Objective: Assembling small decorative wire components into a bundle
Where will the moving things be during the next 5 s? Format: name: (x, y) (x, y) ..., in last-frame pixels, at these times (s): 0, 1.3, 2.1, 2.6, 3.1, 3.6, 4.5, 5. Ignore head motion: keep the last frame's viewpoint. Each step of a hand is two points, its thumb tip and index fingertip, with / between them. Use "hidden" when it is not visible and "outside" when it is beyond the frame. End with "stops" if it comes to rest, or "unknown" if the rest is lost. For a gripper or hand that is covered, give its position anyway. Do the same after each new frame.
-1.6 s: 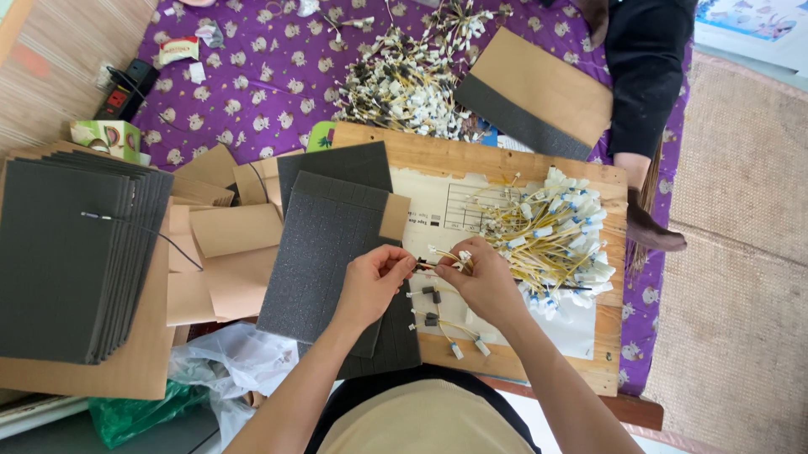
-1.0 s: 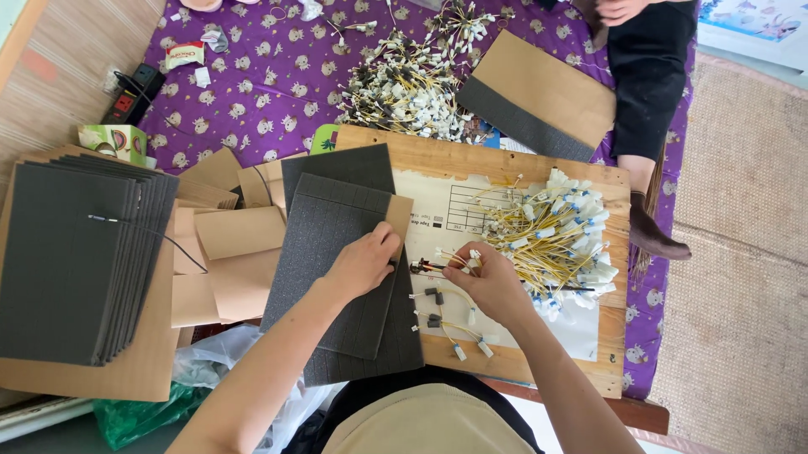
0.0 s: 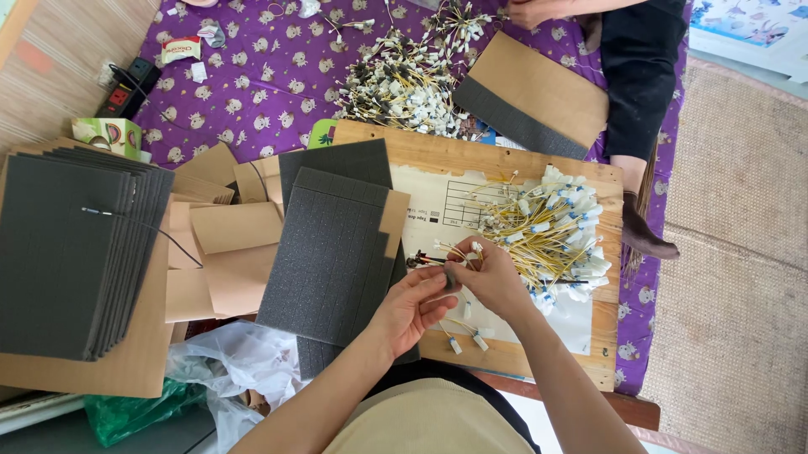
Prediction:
yellow wire with white connectors: (437, 260) (438, 261) (439, 261) (441, 263) (442, 265) (439, 262) (438, 273) (431, 282)
small dark foam strip: (451, 277) (432, 271) (435, 269) (438, 266) (439, 253) (439, 268) (438, 273) hidden
left hand: (444, 280)/(443, 274) (435, 268)/(428, 278) (445, 279)/(435, 296) (431, 276)/(451, 290) (420, 247)/(443, 250) (446, 275)/(446, 251) (444, 291)/(434, 228) (438, 289)/(443, 255)
right hand: (448, 270)/(450, 261) (450, 274)/(448, 261) (455, 270)/(451, 259) (455, 263)/(454, 253) (452, 270)/(456, 261) (450, 270)/(453, 263) (449, 280)/(452, 274) (447, 273)/(445, 284)

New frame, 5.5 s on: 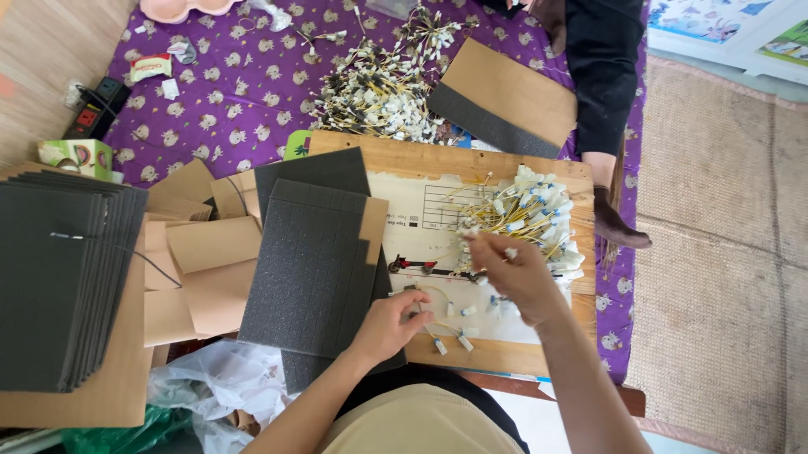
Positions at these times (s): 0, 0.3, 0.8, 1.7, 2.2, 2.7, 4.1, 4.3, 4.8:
yellow wire with white connectors: hidden (437, 262) (412, 260) (418, 262) stops
small dark foam strip: hidden hidden hidden hidden (354, 254) (428, 279) (425, 279) (420, 273) (419, 272)
left hand: (431, 313)/(431, 297) (423, 260)/(422, 252) (394, 251)/(396, 254) (360, 264)/(365, 242) (367, 265)/(351, 252) (417, 286)/(414, 277) (424, 285)/(423, 288) (420, 278)/(419, 284) (418, 276)/(416, 283)
right hand: (477, 242)/(466, 241) (435, 262)/(426, 273) (421, 257)/(414, 251) (423, 268)/(422, 259) (431, 254)/(425, 263) (434, 264)/(424, 258) stops

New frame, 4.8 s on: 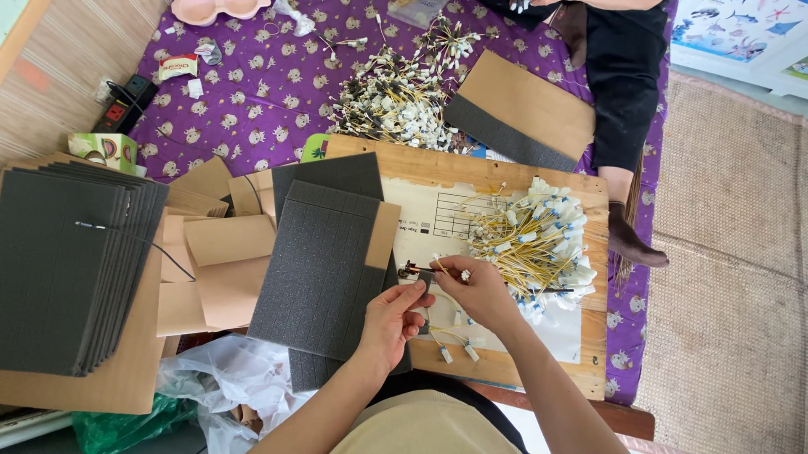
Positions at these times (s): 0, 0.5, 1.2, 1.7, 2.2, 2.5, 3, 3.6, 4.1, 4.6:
yellow wire with white connectors: (427, 270) (428, 272) (430, 272) (425, 272) (429, 268) (431, 275) (437, 286) hidden hidden hidden
yellow wire with white connectors: hidden hidden hidden hidden hidden hidden hidden (445, 276) (422, 271) (426, 270)
small dark foam strip: (425, 280) (423, 278) (429, 259) (425, 273) (429, 267) (432, 275) hidden hidden hidden hidden
left hand: (424, 284)/(422, 291) (432, 269)/(427, 290) (399, 248)/(430, 261) (434, 278)/(423, 245) (427, 283)/(422, 235) (434, 290)/(433, 246) (433, 292)/(436, 282) (439, 277)/(435, 260) (401, 266)/(399, 267) (378, 295)/(371, 285)
right hand: (439, 276)/(432, 268) (439, 278)/(432, 267) (445, 271)/(445, 269) (440, 274)/(439, 273) (444, 272)/(442, 274) (442, 277)/(442, 283) (467, 246)/(454, 242) (460, 299)/(442, 290) (432, 275)/(426, 267) (438, 277)/(435, 271)

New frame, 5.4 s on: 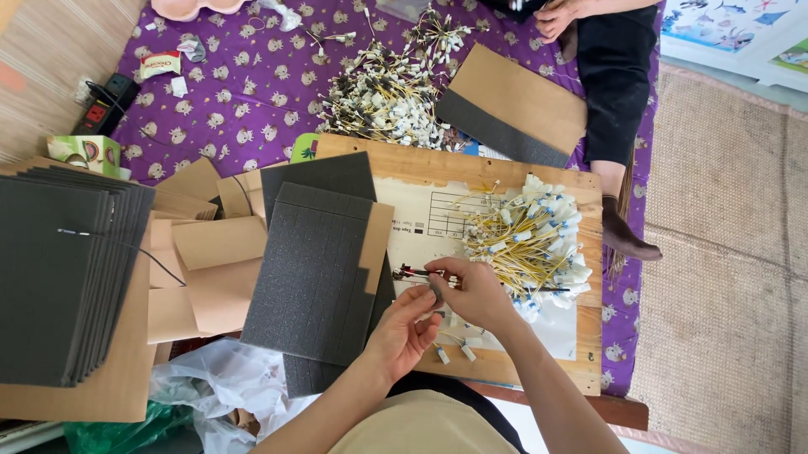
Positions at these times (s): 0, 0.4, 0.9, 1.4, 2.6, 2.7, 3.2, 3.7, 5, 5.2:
small dark foam strip: (437, 293) (435, 300) (417, 286) (418, 283) (423, 288) (422, 289) (424, 279) (421, 284) hidden hidden
left hand: (432, 295)/(428, 291) (430, 308)/(426, 297) (420, 284)/(415, 287) (421, 282)/(417, 286) (423, 290)/(431, 266) (427, 297)/(425, 258) (395, 257)/(404, 239) (411, 285)/(409, 245) (455, 305)/(455, 278) (451, 290)/(454, 280)
right hand: (435, 277)/(427, 275) (432, 283)/(425, 272) (432, 283)/(426, 274) (434, 283)/(426, 275) (438, 284)/(435, 283) (438, 286)/(435, 285) (437, 289)/(433, 289) (436, 293)/(434, 294) (471, 275)/(456, 266) (447, 297)/(426, 287)

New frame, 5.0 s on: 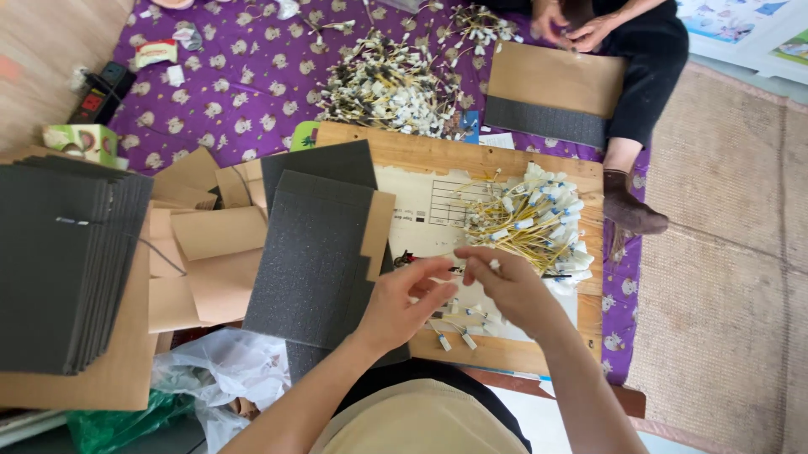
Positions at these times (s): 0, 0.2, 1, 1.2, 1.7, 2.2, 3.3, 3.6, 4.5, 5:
small dark foam strip: hidden hidden hidden hidden hidden (441, 298) (425, 276) (423, 275) (426, 256) (426, 280)
left hand: (458, 296)/(457, 268) (454, 280)/(457, 270) (361, 287)/(368, 266) (355, 291)/(365, 266) (365, 290)/(357, 275) (440, 295)/(437, 289) (431, 276)/(429, 281) (429, 273)/(426, 280) (399, 253)/(431, 267) (433, 290)/(430, 254)
right hand: (473, 266)/(458, 257) (449, 288)/(428, 278) (433, 271)/(437, 266) (432, 272)/(435, 266) (438, 275)/(437, 267) (440, 272)/(436, 264) (436, 272)/(431, 265) (438, 271)/(432, 266) (443, 274)/(442, 271) (442, 278)/(441, 279)

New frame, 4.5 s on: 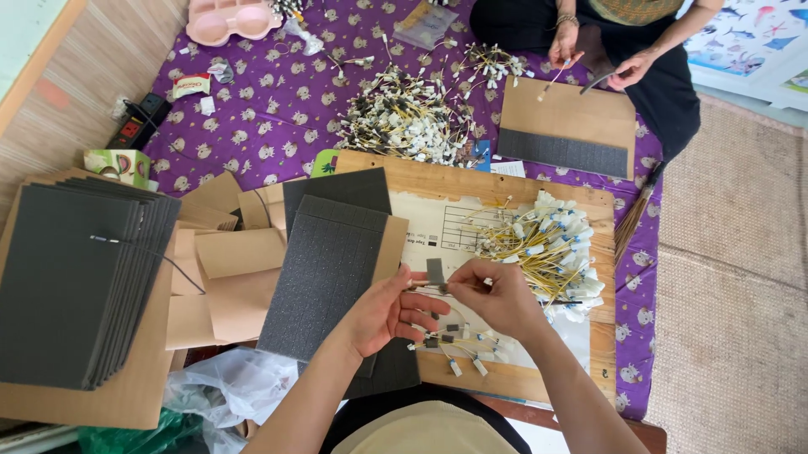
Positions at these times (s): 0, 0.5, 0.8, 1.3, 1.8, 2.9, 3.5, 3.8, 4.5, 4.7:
yellow wire with white connectors: (436, 288) (435, 291) (435, 289) (436, 299) (458, 326) hidden hidden hidden hidden hidden
small dark foam strip: (436, 271) (435, 294) (431, 284) (437, 300) hidden hidden hidden hidden hidden hidden
small dark foam strip: hidden hidden hidden hidden hidden hidden (418, 307) (454, 313) (432, 295) (431, 291)
left hand: (410, 267)/(441, 282) (442, 304)/(440, 269) (407, 268)/(424, 256) (441, 315)/(439, 266) (449, 331)/(455, 314) (377, 330)/(386, 305) (412, 317)/(402, 310) (450, 313)/(442, 307) (434, 298)/(431, 304) (433, 293)/(431, 303)
right hand: (452, 289)/(451, 286) (451, 293)/(450, 293) (450, 294)/(444, 291) (450, 297)/(448, 300) (540, 269)/(520, 248) (442, 287)/(438, 278) stops

